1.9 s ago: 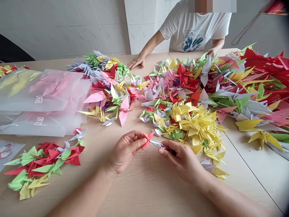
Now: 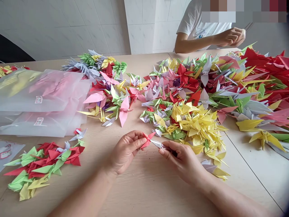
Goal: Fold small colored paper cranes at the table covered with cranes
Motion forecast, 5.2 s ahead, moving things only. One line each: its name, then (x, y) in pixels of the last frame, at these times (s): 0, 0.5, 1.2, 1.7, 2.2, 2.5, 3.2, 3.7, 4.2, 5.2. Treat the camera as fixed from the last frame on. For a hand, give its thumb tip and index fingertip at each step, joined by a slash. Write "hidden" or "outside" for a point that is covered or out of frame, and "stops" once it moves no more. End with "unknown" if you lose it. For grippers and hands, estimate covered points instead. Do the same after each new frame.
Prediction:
small metal thread snips: (161, 146) (161, 146) (161, 146) (161, 146) (161, 146) (161, 146) (161, 146) (161, 146) (160, 147) (166, 135)
right hand: (160, 149)/(168, 158) (160, 149)/(167, 158) (160, 149)/(166, 158) (160, 148)/(163, 157) (160, 148)/(164, 157) (160, 148)/(164, 156) (159, 149)/(164, 157) (159, 150)/(160, 155) (159, 151)/(161, 157) (165, 139)/(165, 145)

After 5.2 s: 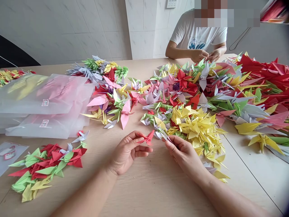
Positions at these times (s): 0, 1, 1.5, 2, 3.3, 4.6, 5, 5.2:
small red paper crane: (148, 138) (95, 129) stops
small metal thread snips: (166, 137) (166, 139) (166, 137) (176, 134) (171, 132) (169, 149) (171, 142) (170, 145)
small pale lavender paper crane: hidden hidden hidden (147, 125) (152, 142) (155, 151) (157, 150) (157, 152)
left hand: (145, 140)/(144, 138) (104, 118)/(99, 119) (145, 138)/(145, 123) (152, 146)/(153, 128) (149, 143)/(151, 138) (156, 154)/(150, 154) (155, 154)/(151, 151) (155, 155)/(153, 149)
right hand: (166, 141)/(166, 147) (165, 142)/(164, 147) (166, 141)/(162, 145) (178, 132)/(168, 135) (173, 134)/(165, 138) (159, 147)/(165, 155) (162, 143)/(168, 152) (161, 145)/(168, 153)

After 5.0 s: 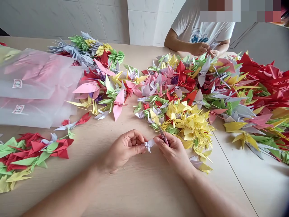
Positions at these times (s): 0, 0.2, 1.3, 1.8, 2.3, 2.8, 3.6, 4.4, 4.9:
small metal thread snips: (163, 137) (162, 140) (156, 142) (150, 144) (150, 144) (150, 143) (150, 144) (151, 144) (153, 142)
small pale lavender paper crane: (149, 145) (149, 147) (140, 133) stops
left hand: (147, 148)/(143, 145) (147, 149)/(145, 143) (142, 138)/(140, 134) (141, 137)/(140, 131) (141, 138)/(141, 132) (142, 139)/(142, 132) (142, 138)/(143, 133) (142, 138)/(142, 134) (139, 137)/(141, 133)
right hand: (155, 138)/(160, 146) (154, 139)/(159, 147) (153, 146)/(154, 149) (149, 148)/(154, 155) (149, 148)/(155, 155) (149, 147)/(153, 156) (149, 148)/(153, 157) (149, 147)/(154, 155) (150, 145)/(155, 153)

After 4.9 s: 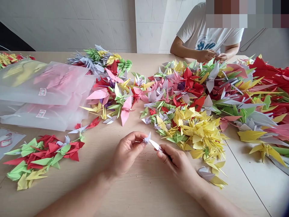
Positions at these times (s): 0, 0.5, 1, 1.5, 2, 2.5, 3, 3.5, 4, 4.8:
small metal thread snips: (160, 149) (157, 151) (157, 150) (158, 150) (164, 142) (168, 149) (172, 142) (172, 142) (173, 140) (176, 139)
small pale lavender paper crane: (148, 139) (147, 143) (147, 143) (147, 143) (148, 141) (155, 152) (156, 149) (156, 149) (155, 146) (71, 177)
left hand: (146, 143)/(148, 139) (145, 142)/(148, 139) (145, 142)/(148, 139) (145, 142)/(148, 139) (148, 143)/(148, 137) (155, 154)/(154, 145) (150, 147)/(150, 140) (150, 146)/(149, 139) (148, 144)/(148, 138) (110, 152)/(108, 138)
right hand: (157, 152)/(162, 160) (156, 155)/(162, 162) (157, 155)/(162, 162) (158, 154)/(163, 162) (163, 146)/(161, 148) (160, 148)/(164, 157) (163, 145)/(167, 154) (162, 144)/(167, 154) (165, 142)/(171, 153) (166, 140)/(169, 149)

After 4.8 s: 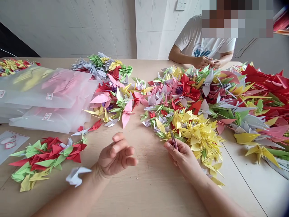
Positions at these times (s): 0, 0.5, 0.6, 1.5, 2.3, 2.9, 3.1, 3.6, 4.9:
small metal thread snips: (174, 140) (178, 137) (180, 137) (169, 143) (163, 144) (159, 157) (161, 156) (163, 158) (168, 152)
small pale lavender paper crane: (76, 176) (93, 152) stops
small pale lavender paper crane: hidden hidden hidden (157, 129) (157, 129) (149, 141) (150, 142) (150, 147) (152, 148)
left hand: (113, 151)/(111, 139) (131, 131)/(138, 125) (131, 131)/(139, 124) (136, 134)/(144, 129) (145, 140)/(150, 132) (147, 143)/(153, 135) (147, 145)/(150, 135) (150, 147)/(150, 142) (152, 150)/(152, 146)
right hand: (165, 142)/(167, 150) (170, 138)/(164, 137) (173, 136)/(168, 130) (165, 145)/(159, 133) (160, 142)/(156, 131) (159, 159)/(148, 141) (160, 157)/(150, 139) (160, 157)/(149, 147) (159, 150)/(157, 151)

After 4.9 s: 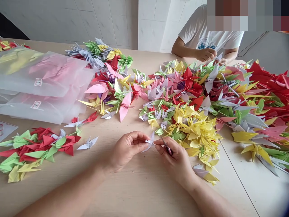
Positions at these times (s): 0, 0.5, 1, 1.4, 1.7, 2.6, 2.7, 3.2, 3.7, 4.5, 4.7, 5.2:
small metal thread snips: (167, 147) (165, 151) (157, 143) (160, 142) (156, 144) (154, 145) (154, 145) (155, 145) (154, 145) (155, 144) stops
small pale lavender paper crane: (150, 143) (151, 143) (149, 136) (148, 136) (149, 138) (150, 140) (149, 140) (149, 140) (149, 141) (149, 141) (150, 141) (150, 138)
left hand: (150, 144)/(150, 141) (148, 141)/(150, 140) (145, 136)/(144, 135) (145, 135)/(146, 134) (146, 136)/(146, 136) (147, 138)/(148, 137) (147, 138)/(148, 137) (147, 137)/(148, 137) (147, 138)/(148, 138) (146, 137)/(149, 134) (147, 137)/(148, 136) (148, 141)/(150, 130)
right hand: (157, 145)/(155, 146) (154, 149)/(152, 152) (157, 148)/(152, 142) (158, 143)/(154, 139) (156, 147)/(152, 144) (155, 147)/(151, 148) (155, 147)/(151, 148) (155, 146)/(152, 147) (154, 147)/(152, 149) (156, 145)/(152, 148) (157, 145)/(153, 148) (158, 143)/(155, 148)

